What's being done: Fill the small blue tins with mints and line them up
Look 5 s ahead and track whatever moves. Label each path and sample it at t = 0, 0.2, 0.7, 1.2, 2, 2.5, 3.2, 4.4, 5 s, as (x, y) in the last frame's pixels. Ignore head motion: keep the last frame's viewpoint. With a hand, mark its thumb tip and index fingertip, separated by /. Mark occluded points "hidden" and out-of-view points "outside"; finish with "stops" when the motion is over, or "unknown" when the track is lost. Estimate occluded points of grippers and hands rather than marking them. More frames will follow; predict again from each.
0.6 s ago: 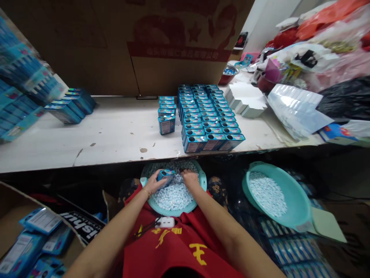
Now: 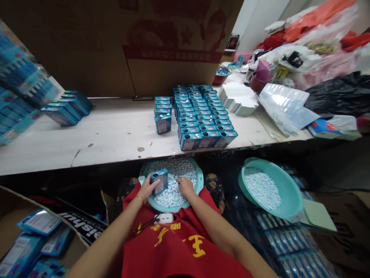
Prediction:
small blue tin: (160, 181) (154, 181) (160, 180) (159, 179) (153, 179) (156, 180) (148, 178) (148, 182) (155, 182)
narrow metal scoop: (174, 181) (173, 180) (176, 178) (178, 175) (174, 177) (169, 177) (173, 179) (167, 182) (163, 179)
left hand: (159, 180)/(158, 174) (154, 182)/(152, 173) (161, 185)/(161, 174) (159, 184)/(158, 174) (155, 184)/(154, 174) (157, 185)/(157, 175) (150, 184)/(146, 174) (150, 186)/(147, 176) (155, 187)/(155, 176)
right hand: (183, 184)/(177, 183) (185, 183)/(178, 180) (186, 177)/(180, 179) (194, 174)/(189, 175) (185, 177)/(178, 177) (181, 175)/(178, 177) (183, 180)/(177, 179) (178, 182)/(174, 181) (173, 179)/(171, 182)

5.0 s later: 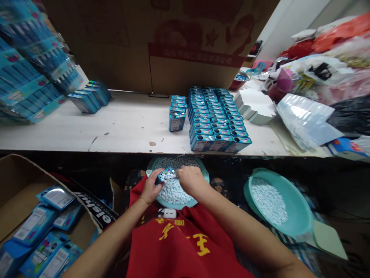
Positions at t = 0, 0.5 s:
narrow metal scoop: (173, 175) (181, 172)
right hand: (183, 175)/(180, 178) (196, 174)/(188, 171)

